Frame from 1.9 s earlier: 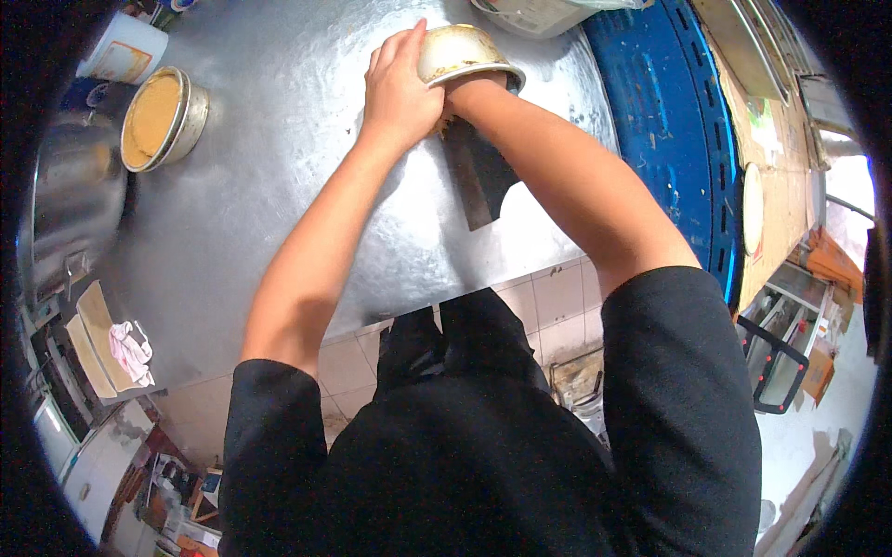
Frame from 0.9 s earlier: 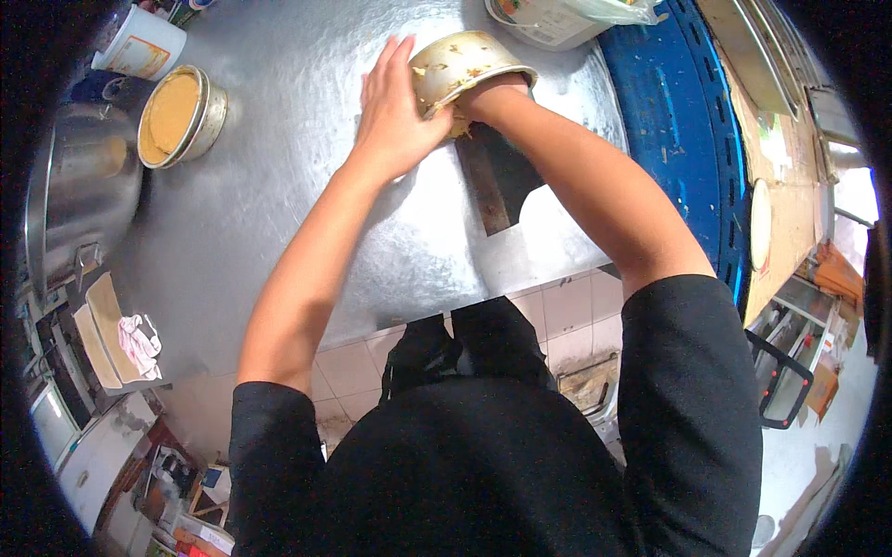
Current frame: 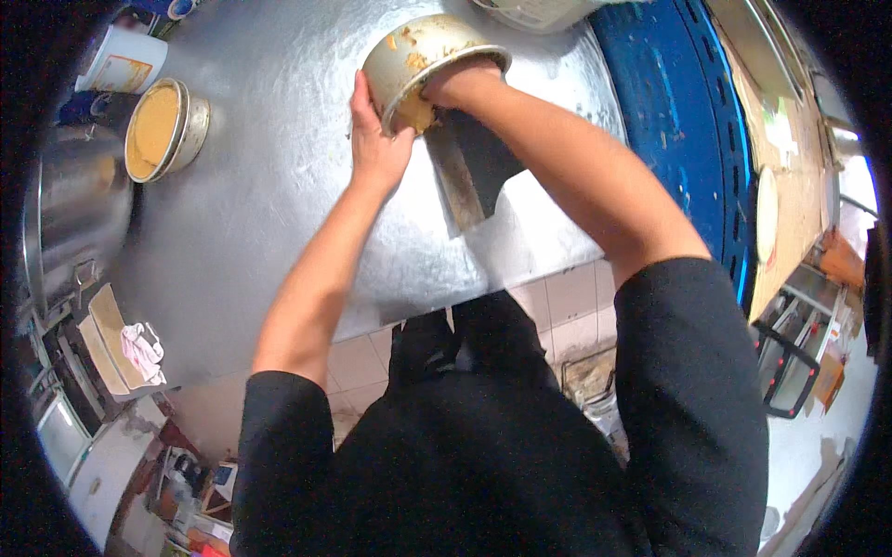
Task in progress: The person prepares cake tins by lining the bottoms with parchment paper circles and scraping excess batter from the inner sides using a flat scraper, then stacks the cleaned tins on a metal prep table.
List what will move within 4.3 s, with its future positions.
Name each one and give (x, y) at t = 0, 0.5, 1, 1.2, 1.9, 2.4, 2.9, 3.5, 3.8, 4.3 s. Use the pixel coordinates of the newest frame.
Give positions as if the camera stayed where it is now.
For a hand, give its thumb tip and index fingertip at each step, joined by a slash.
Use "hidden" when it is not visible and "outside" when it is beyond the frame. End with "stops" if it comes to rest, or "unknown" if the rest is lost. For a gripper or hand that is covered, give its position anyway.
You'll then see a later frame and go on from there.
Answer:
round metal cake tin: (429, 63) (435, 74) (345, 91) (357, 77) (323, 131) (328, 94) (357, 40) (447, 25) (405, 21) (336, 42)
wide green-handled scraper: (470, 167) (469, 181) (515, 206) (553, 168) (573, 171) (586, 176) (438, 190) (548, 123) (563, 113) (480, 155)
left hand: (411, 119)/(364, 74) (408, 111)/(361, 74) (330, 116)/(255, 96) (351, 122)/(278, 73) (280, 166)/(287, 166) (266, 128)/(254, 118) (301, 97)/(289, 84) (316, 61)/outside (322, 30)/outside (294, 79)/(315, 83)
right hand: (424, 86)/(426, 60) (407, 103)/(408, 79) (487, 112)/(505, 122) (524, 106)/(545, 104) (567, 184)/(623, 150) (609, 169)/(605, 150) (462, 158)/(460, 137) (589, 111)/(583, 61) (576, 99)/(582, 59) (492, 136)/(489, 108)

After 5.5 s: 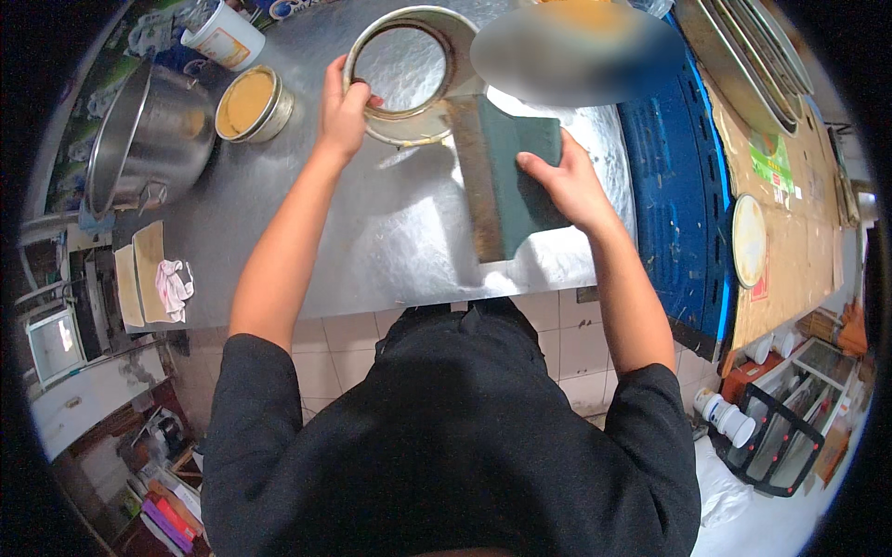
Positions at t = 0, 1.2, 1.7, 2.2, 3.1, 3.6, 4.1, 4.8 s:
round metal cake tin: (413, 75) (387, 95) (388, 81) (406, 73) (392, 60) (402, 68) (429, 40) (411, 50)
wide green-handled scraper: (502, 170) (504, 140) (527, 128) (525, 136) (533, 140) (525, 135) (516, 136) (477, 168)
left hand: (367, 85)/(361, 59) (346, 104)/(362, 113) (342, 93)/(359, 101) (358, 77)/(360, 73) (349, 79)/(360, 89) (373, 85)/(406, 92) (373, 62)/(343, 16) (353, 78)/(380, 78)
right hand: (521, 156)/(524, 134) (524, 118)/(530, 94) (542, 115)/(546, 92) (525, 123)/(534, 102) (529, 127)/(536, 109) (526, 123)/(539, 97) (516, 124)/(526, 102) (479, 145)/(479, 126)

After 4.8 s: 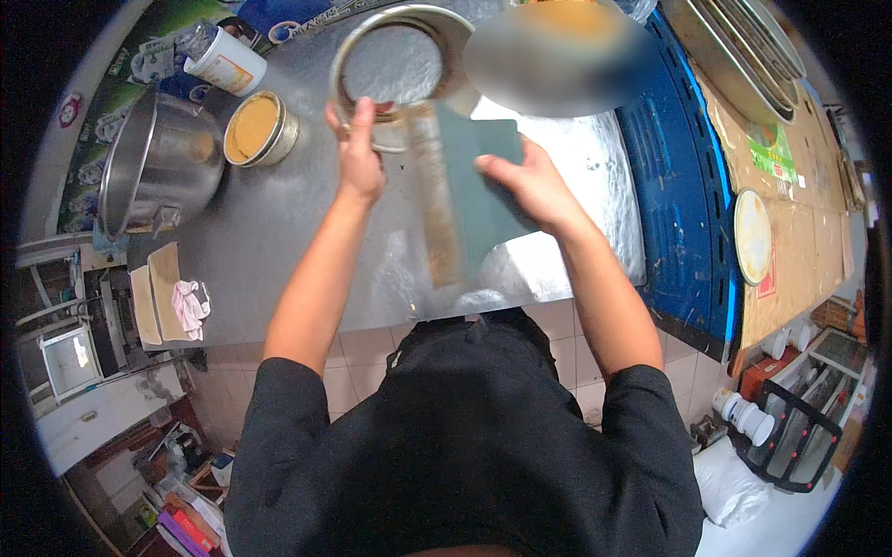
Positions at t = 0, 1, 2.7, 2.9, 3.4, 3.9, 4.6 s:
round metal cake tin: (404, 72) (402, 87) (397, 112) (477, 156) (365, 137) (502, 158) hidden
wide green-handled scraper: (467, 188) (471, 181) (599, 223) (614, 232) stops
round tin base disc: (753, 237) (753, 237) (753, 237) (753, 237) (754, 229) (517, 167) hidden
left hand: (351, 103)/(377, 101) (370, 109)/(382, 122) (379, 156)/(334, 109) (430, 181)/(430, 155) (329, 151)/(336, 160) (434, 151)/(466, 157) (397, 169)/(402, 153)
right hand: (475, 162)/(475, 143) (502, 154)/(510, 132) (614, 220)/(639, 213) (548, 173)/(561, 163) (729, 231)/(712, 209) (534, 172)/(551, 126) unknown

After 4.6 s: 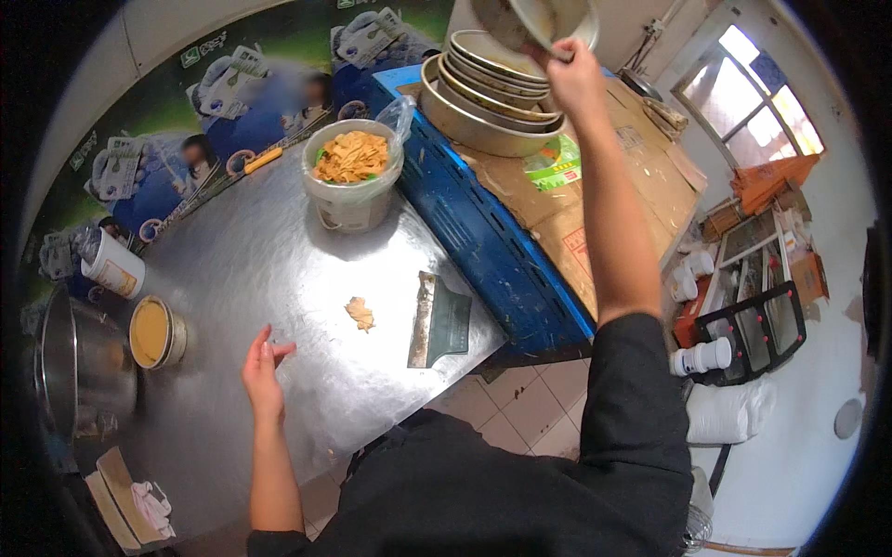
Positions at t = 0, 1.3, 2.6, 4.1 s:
wide green-handled scraper: (439, 322) (413, 317) (243, 455) (396, 324)
left hand: (271, 344)/(271, 328) (407, 386)/(407, 366) (253, 509)/(251, 499) (312, 474)/(312, 463)
right hand: (546, 66)/(553, 54) (449, 296)/(453, 293) (245, 434)/(235, 440) (414, 286)/(417, 274)

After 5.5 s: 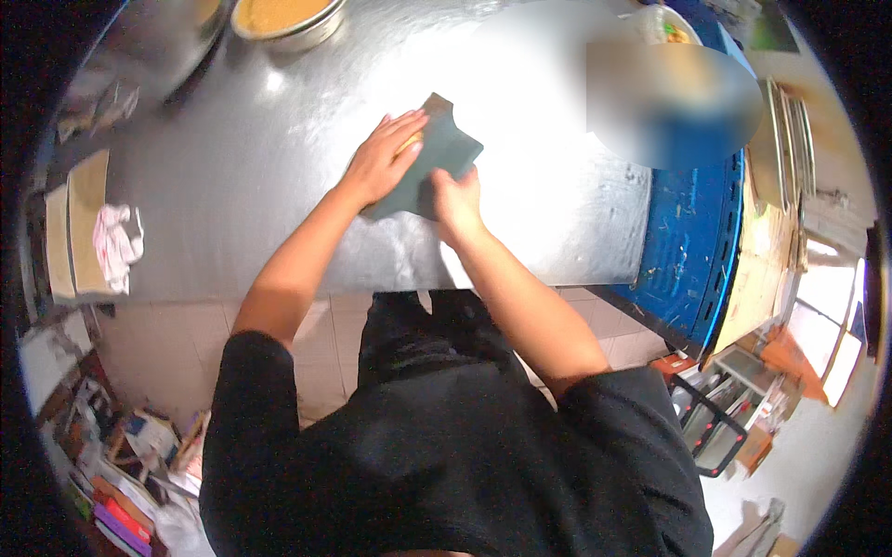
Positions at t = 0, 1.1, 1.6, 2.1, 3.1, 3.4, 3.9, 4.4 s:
wide green-handled scraper: (432, 160) (743, 78) (637, 198) (607, 231) (481, 181) (401, 96) (524, 145) (564, 218)
crumb-lined metal cake tin: (287, 14) (287, 14) (289, 7) (302, 4) (317, 156) (339, 142) (327, 133) (306, 150)
round tin base disc: (284, 10) (284, 10) (288, 3) (297, 2) (310, 154) (359, 127) (497, 62) (568, 160)
left hand: (414, 145)/(421, 118) (701, 61)/(704, 33) (244, 32)/(227, 45) (261, 24)/(268, 36) (259, 189)/(294, 168) (325, 179)/(352, 151) (306, 175)/(327, 160) (455, 225)/(462, 218)
right hand: (435, 175)/(444, 158) (772, 92)/(766, 82) (670, 210)/(671, 192) (638, 246)/(643, 225) (515, 181)/(535, 125) (404, 148)/(406, 131) (534, 104)/(540, 95) (580, 192)/(588, 181)

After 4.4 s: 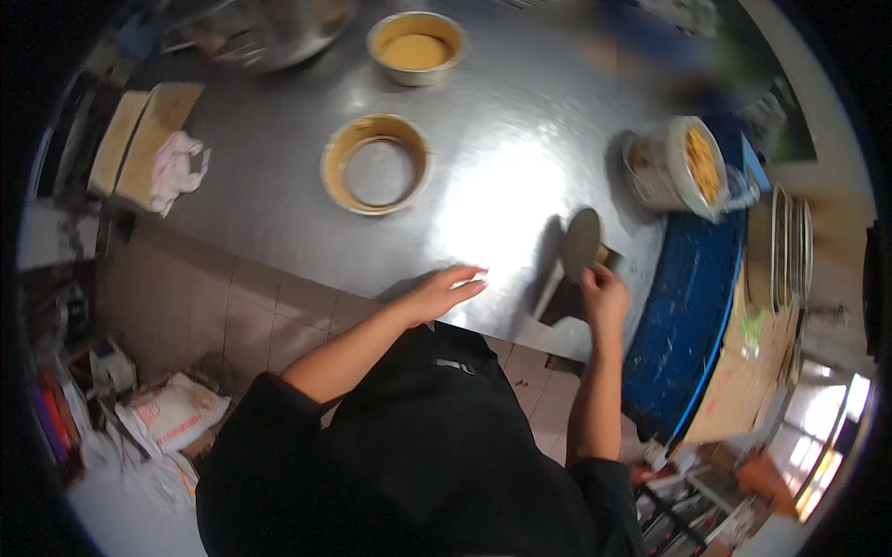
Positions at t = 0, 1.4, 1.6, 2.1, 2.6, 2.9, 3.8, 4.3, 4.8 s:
wide green-handled scraper: (566, 292) (550, 180) (581, 177) (642, 275) (568, 253) (536, 263) (620, 230) (543, 262) (521, 246)
round tin base disc: (581, 244) (545, 223) (541, 221) (562, 246) (540, 233) (546, 247) (543, 258) (532, 220) (537, 224)
strip of cake scrapings: hidden (565, 178) (580, 198) (618, 255) stops
left hand: (473, 268)/(480, 267) (527, 253)/(531, 245) (523, 245)/(516, 232) (543, 227)/(532, 221) (508, 222)/(508, 229) (518, 250)/(524, 247) (528, 221)/(532, 235) (513, 247)/(519, 243) (517, 253)/(522, 248)
right hand: (585, 271)/(594, 265) (565, 209)/(564, 199) (594, 203)/(590, 190) (640, 282)/(642, 275) (580, 287)/(580, 258) (559, 294)/(550, 271) (624, 259)/(624, 243) (564, 291)/(559, 265) (548, 271)/(537, 255)

